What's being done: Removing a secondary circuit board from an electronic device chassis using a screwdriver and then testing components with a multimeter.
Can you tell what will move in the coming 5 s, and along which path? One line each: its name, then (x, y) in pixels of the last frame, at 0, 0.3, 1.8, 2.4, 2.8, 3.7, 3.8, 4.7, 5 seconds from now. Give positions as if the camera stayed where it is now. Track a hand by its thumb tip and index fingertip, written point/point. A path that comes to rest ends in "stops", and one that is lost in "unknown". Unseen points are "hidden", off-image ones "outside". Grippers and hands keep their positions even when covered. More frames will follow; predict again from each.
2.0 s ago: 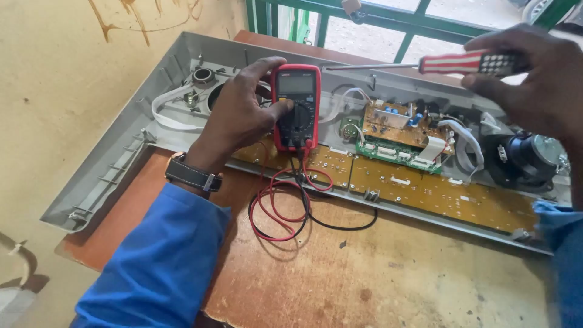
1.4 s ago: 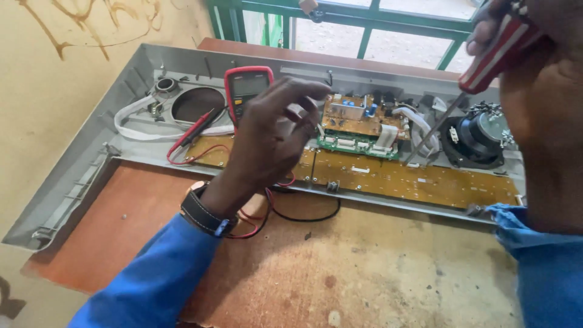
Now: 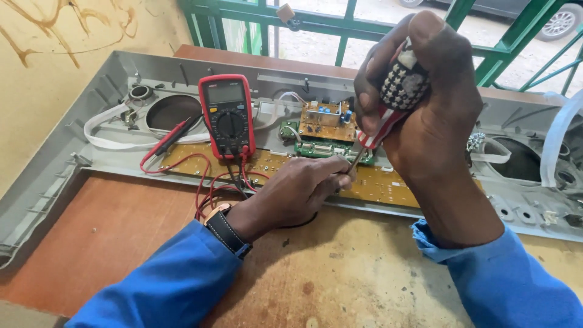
screwdriver with stars-and-stripes handle: (375, 134) (372, 135) (359, 133) (364, 129) (366, 128) (357, 99) (342, 98) (308, 91) (307, 92)
left hand: (343, 180)/(343, 186) (345, 180)/(339, 186) (344, 181)/(337, 183) (360, 172)/(342, 171) (361, 178)/(342, 176) (355, 165)/(334, 169) (351, 158)/(329, 164) (330, 137)/(324, 142) (332, 139)/(322, 147)
right hand: (418, 31)/(373, 76) (415, 31)/(371, 79) (396, 24)/(368, 44) (416, 9)/(371, 42) (423, 39)/(355, 59) (311, 103)/(329, 82) (323, 117)/(327, 70) (337, 196)/(344, 189) (419, 149)/(419, 153)

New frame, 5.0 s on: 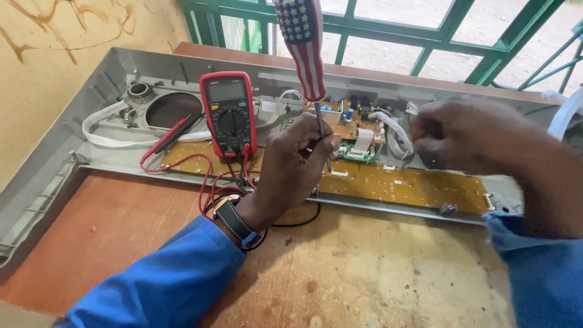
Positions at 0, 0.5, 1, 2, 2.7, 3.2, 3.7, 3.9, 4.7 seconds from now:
screwdriver with stars-and-stripes handle: (313, 89) (307, 83) (298, 95) (308, 117) (309, 115) (308, 112) (306, 108) stops
left hand: (338, 137)/(328, 144) (329, 126)/(329, 134) (305, 141)/(303, 148) (316, 155)/(297, 162) (318, 153)/(310, 154) (308, 149)/(317, 146) (306, 146)/(306, 145) (313, 150)/(309, 144) (311, 151)/(305, 153)
right hand: (423, 147)/(423, 152) (456, 132)/(462, 131) (386, 152)/(383, 139) (348, 13)/(307, 31) outside/(278, 53) (337, 2)/(285, 44) (331, 11)/(280, 44) (343, 9)/(286, 41) (261, 64)/(278, 61)

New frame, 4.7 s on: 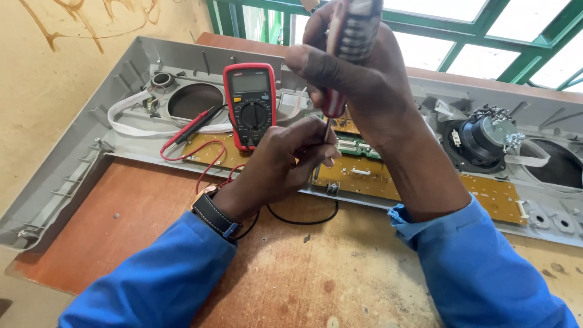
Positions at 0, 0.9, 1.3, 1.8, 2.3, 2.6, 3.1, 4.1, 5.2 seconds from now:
screwdriver with stars-and-stripes handle: (333, 100) (290, 81) (305, 91) (323, 104) (328, 108) (354, 98) (385, 108) (381, 97) (385, 93)
left hand: (334, 149)/(328, 151) (326, 127)/(312, 130) (332, 132)/(323, 137) (347, 141)/(342, 144) (350, 143)/(345, 148) (361, 138)/(353, 148) (371, 145)/(362, 152) (374, 139)/(360, 146) (375, 147)/(346, 148)
right hand: (291, 57)/(308, 54) (349, 168)/(351, 168) (488, 143)/(500, 140) (474, 132)/(489, 134) (451, 132)/(459, 120) (458, 40)/(422, 30) outside/(408, 52) outside/(381, 21) (430, 9)/(379, 32)

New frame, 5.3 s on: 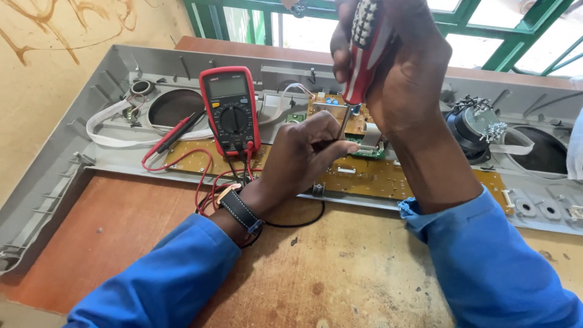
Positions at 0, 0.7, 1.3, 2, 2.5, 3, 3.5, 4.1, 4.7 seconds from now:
screwdriver with stars-and-stripes handle: (355, 91) (352, 92) (346, 92) (289, 61) (288, 63) (289, 67) (293, 69) (293, 77) (296, 80)
left hand: (357, 146)/(326, 148) (341, 142)/(345, 144) (349, 147)/(331, 144) (327, 118)/(317, 122) (327, 116)/(322, 116) (322, 115)/(317, 123) (322, 118)/(315, 125) (313, 118)/(300, 125) (314, 118)/(303, 126)
right hand: outside/(342, 18) (325, 31)/(328, 21) (300, 57)/(314, 46) (333, 173)/(323, 151) (357, 155)/(349, 146) (483, 126)/(488, 127) (479, 127)/(485, 127) (443, 115)/(465, 126) (419, 122)/(432, 121)

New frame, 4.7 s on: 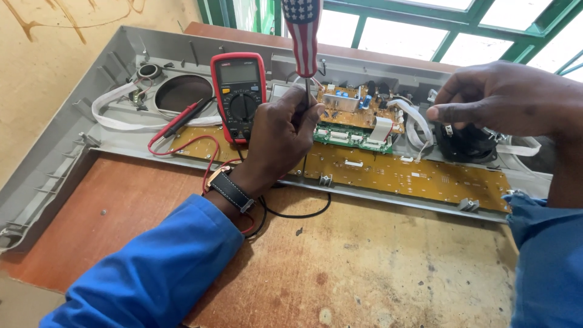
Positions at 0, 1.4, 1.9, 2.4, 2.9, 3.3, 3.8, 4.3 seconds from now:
screwdriver with stars-and-stripes handle: (306, 68) (328, 69) (322, 68) (324, 61) (315, 60) (320, 47) (301, 50) (273, 37)
left hand: (322, 109)/(311, 116) (325, 112)/(324, 114) (336, 108)/(306, 114) (336, 107)/(307, 112) (333, 109)/(304, 115) (326, 109)/(308, 112) (324, 108)/(317, 112) (326, 92)/(317, 92)
right hand: (427, 117)/(439, 117) outside/(316, 10) outside/(317, 13) (288, 15)/(310, 42) (264, 30)/(298, 47) (276, 45)/(295, 28) (293, 77)/(294, 43) (341, 157)/(333, 140)

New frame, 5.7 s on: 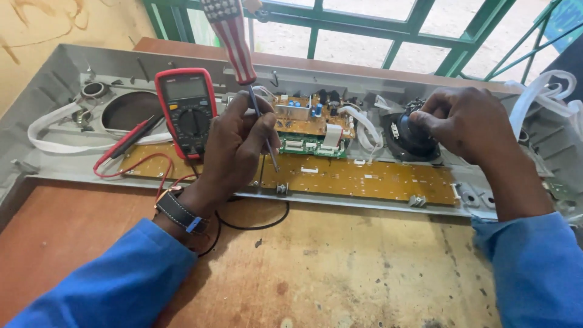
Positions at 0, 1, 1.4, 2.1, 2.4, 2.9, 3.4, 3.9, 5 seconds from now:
screwdriver with stars-and-stripes handle: (245, 75) (296, 106) (304, 103) (316, 118) stops
long brown and green circuit board: (359, 179) (359, 179) (361, 179) (361, 168) (378, 153) (378, 169) (384, 174) (384, 178) (394, 151)
left hand: (271, 116)/(271, 118) (285, 119)/(286, 119) (285, 109)/(294, 104) (301, 114)/(301, 117) (317, 135)/(313, 137) (309, 124)/(299, 142) (312, 125)/(307, 144) (333, 162)/(308, 154) (324, 140)/(307, 138)
right hand: (412, 118)/(425, 124) (364, 168)/(364, 158) (365, 202)/(363, 175) (380, 183)/(371, 173) (398, 149)/(391, 141) (405, 149)/(399, 149) (405, 161)/(407, 150) (405, 166)/(406, 147) (514, 92)/(519, 109)

